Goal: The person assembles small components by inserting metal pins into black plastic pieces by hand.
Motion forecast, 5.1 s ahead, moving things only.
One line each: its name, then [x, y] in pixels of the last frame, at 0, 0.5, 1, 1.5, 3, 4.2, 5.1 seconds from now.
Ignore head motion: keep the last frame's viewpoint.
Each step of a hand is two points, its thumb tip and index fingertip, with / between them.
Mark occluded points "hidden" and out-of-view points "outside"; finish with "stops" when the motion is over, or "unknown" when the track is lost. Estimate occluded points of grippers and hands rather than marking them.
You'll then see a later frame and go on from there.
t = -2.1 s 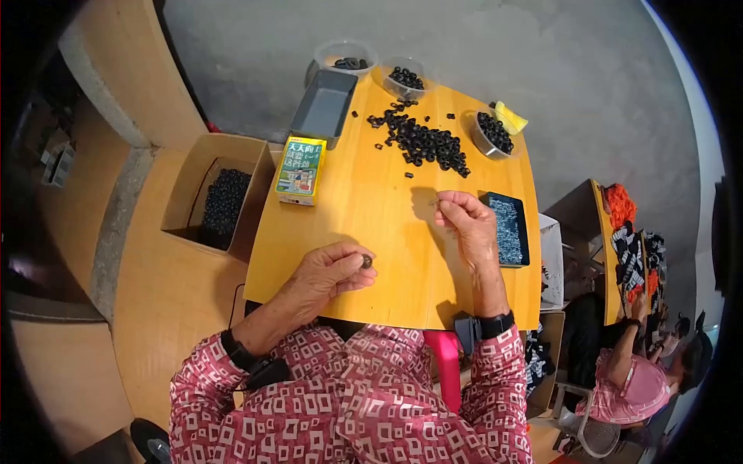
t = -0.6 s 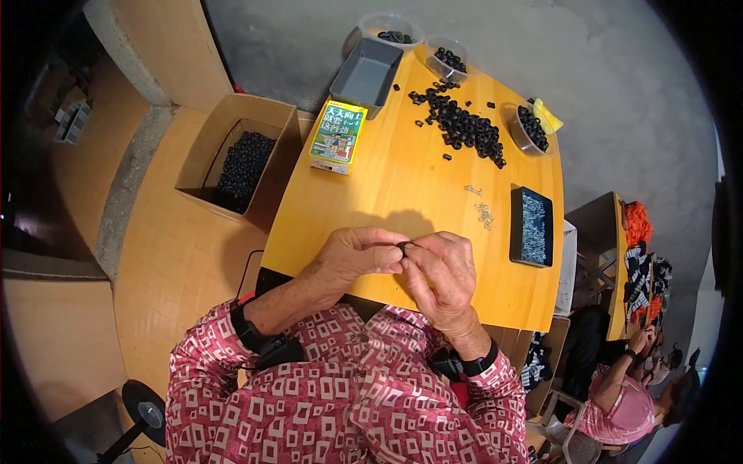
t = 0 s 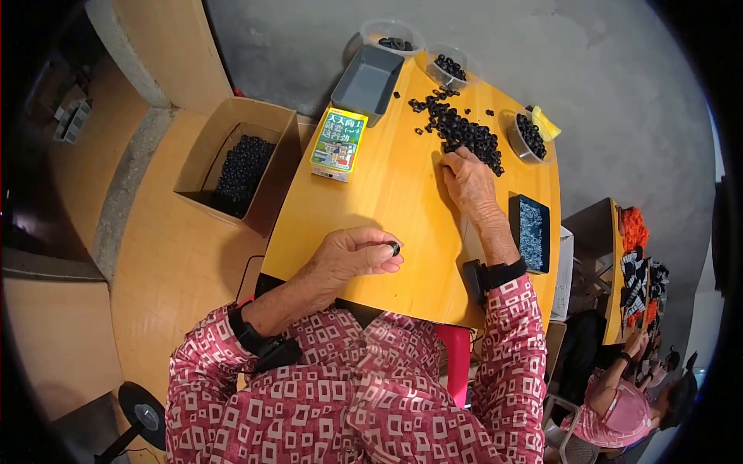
round black plastic housing: [394, 248] [393, 232] [395, 240] [399, 246] [410, 266] stops
small black plastic insert: [427, 200] [404, 242] [403, 255] [408, 260] [423, 266] hidden [411, 259]
left hand: [389, 251]/[398, 246] [386, 239]/[394, 229] [389, 250]/[396, 237] [396, 260]/[401, 244] [405, 273]/[413, 265] [400, 271]/[407, 269] [401, 261]/[406, 259]
right hand: [445, 172]/[445, 163] [405, 250]/[413, 241] [403, 264]/[414, 248] [408, 268]/[415, 256] [422, 275]/[427, 261] [402, 277]/[410, 257] [402, 268]/[414, 246]

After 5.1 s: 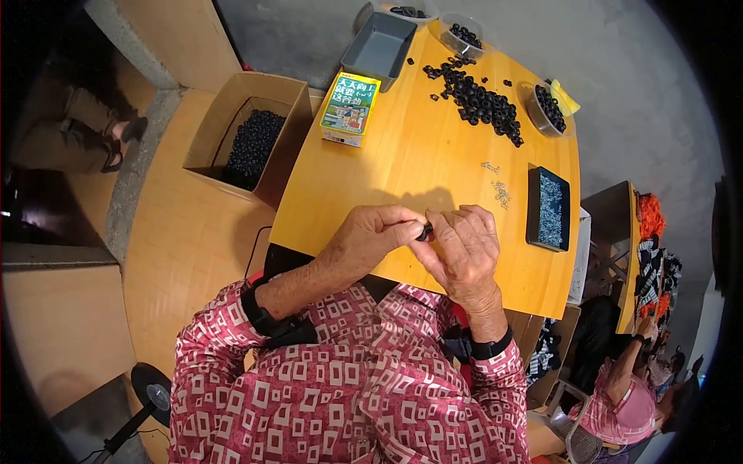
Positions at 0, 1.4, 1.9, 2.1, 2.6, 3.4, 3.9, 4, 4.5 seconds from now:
round black plastic housing: [423, 233] [430, 209] [425, 208] [428, 219] [430, 219] [431, 236] stops
small black plastic insert: [428, 229] hidden hidden hidden hidden [441, 235] stops
left hand: [418, 229]/[423, 228] [413, 195]/[421, 196] [422, 214]/[430, 215] [423, 212]/[431, 219] [420, 203]/[424, 203] [424, 234]/[429, 223] stops
right hand: [419, 237]/[431, 213] [423, 215]/[439, 210] [421, 221]/[432, 190] [419, 226]/[430, 199] [420, 225]/[441, 222] [441, 246]/[443, 232] stops

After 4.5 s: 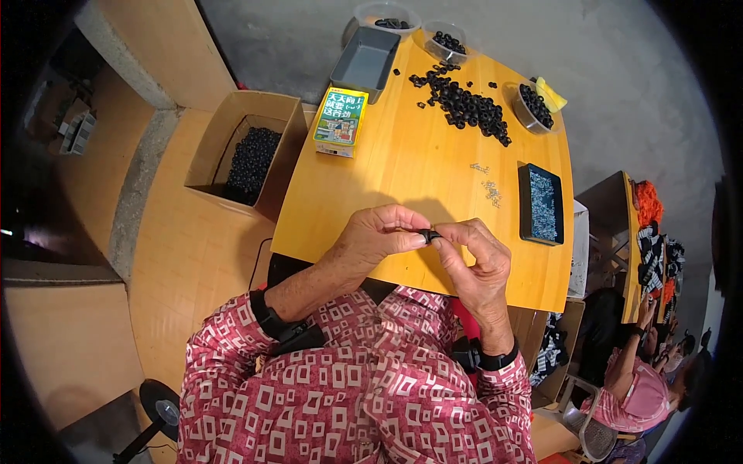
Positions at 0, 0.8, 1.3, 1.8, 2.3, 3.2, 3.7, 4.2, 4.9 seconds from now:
left hand: [420, 242]/[424, 228] [415, 239]/[421, 233] [415, 235]/[420, 234] [418, 242]/[421, 240] stops
right hand: [437, 243]/[440, 232] [420, 253]/[423, 226] [419, 250]/[427, 227] [431, 248]/[430, 235] [423, 253]/[424, 234] [416, 253]/[424, 229] [421, 252]/[430, 233] [420, 255]/[429, 235] [415, 248]/[427, 234]

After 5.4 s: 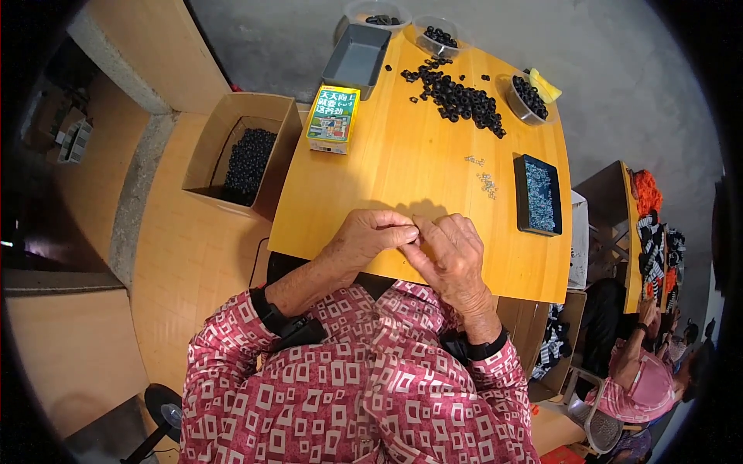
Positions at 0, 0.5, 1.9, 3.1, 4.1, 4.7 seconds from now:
round black plastic housing: [416, 239] [419, 234] [422, 245] [415, 242] [443, 237] [449, 239]
small black plastic insert: hidden [424, 229] [427, 242] hidden hidden [456, 233]
left hand: [413, 233]/[417, 235] [412, 227]/[416, 230] [415, 249]/[419, 245] [424, 206]/[443, 217] [435, 245]/[434, 240] [429, 224]/[434, 230]
right hand: [410, 243]/[420, 219] [415, 239]/[424, 218] [421, 252]/[432, 240] [408, 245]/[418, 233] [437, 248]/[450, 237] [436, 240]/[454, 236]

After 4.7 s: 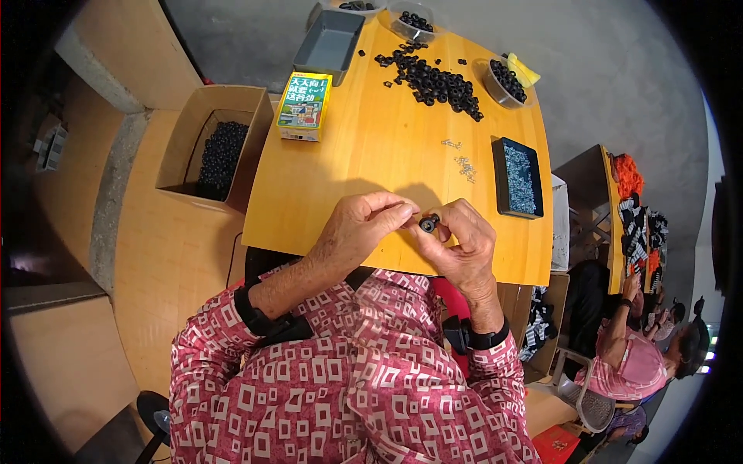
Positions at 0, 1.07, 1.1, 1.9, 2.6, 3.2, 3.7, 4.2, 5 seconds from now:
round black plastic housing: [427, 224] [387, 226] [389, 223] [404, 206] [402, 216] [402, 218] stops
left hand: [405, 210]/[411, 215] [395, 174]/[420, 188] [393, 174]/[415, 187] [399, 214]/[405, 212] [396, 214]/[402, 215] [397, 214]/[400, 215] [395, 216]/[397, 214] [394, 222]/[397, 222] [395, 222]/[396, 223]
right hand: [413, 226]/[432, 221] [375, 227]/[387, 216] [378, 224]/[390, 214] [403, 222]/[407, 190] [406, 228]/[410, 209] [396, 229]/[405, 200] [395, 230]/[407, 202] [390, 236]/[404, 203] [394, 230]/[407, 207]

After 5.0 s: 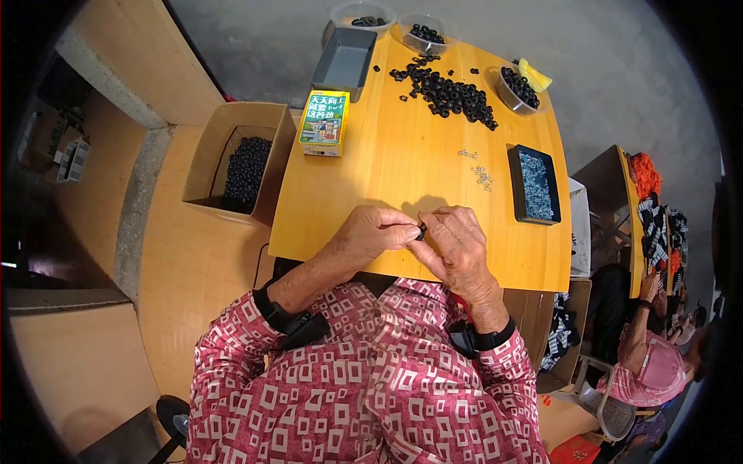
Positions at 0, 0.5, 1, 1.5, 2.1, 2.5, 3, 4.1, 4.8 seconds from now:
round black plastic housing: [419, 232] [423, 236] [419, 227] [413, 232] [416, 242] [417, 243] [427, 222] [404, 233] [428, 222]
left hand: [416, 232]/[418, 233] [418, 230]/[419, 235] [427, 189]/[444, 201] [414, 187]/[450, 202] [416, 188]/[462, 208] [414, 188]/[452, 202] [426, 226]/[429, 222] [415, 203]/[427, 206] [407, 208]/[426, 213]
right hand: [416, 241]/[427, 218] [417, 242]/[431, 228] [410, 228]/[424, 215] [402, 235]/[416, 221] [402, 241]/[418, 235] [411, 241]/[424, 230] [422, 231]/[433, 208] [398, 238]/[417, 228] [377, 262]/[391, 248]

